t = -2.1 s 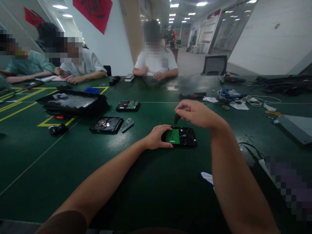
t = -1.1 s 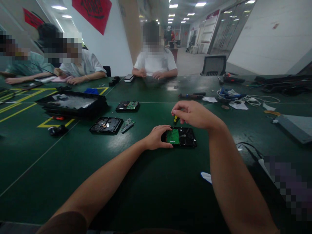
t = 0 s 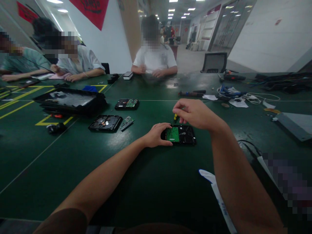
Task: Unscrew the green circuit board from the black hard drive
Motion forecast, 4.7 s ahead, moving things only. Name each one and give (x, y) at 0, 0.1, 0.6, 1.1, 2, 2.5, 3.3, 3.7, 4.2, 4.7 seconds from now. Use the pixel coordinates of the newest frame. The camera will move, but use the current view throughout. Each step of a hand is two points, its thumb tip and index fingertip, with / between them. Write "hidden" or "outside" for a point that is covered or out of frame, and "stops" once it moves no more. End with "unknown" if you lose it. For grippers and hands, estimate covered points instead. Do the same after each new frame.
right hand: (173, 112)/(175, 113) (173, 111)/(174, 113) (175, 112)/(176, 112) (175, 112)/(175, 113) (175, 109)/(173, 112) (173, 109)/(174, 111) (175, 108)/(170, 108) (172, 111)/(174, 113) (173, 113)/(175, 113) (173, 110)/(173, 107)

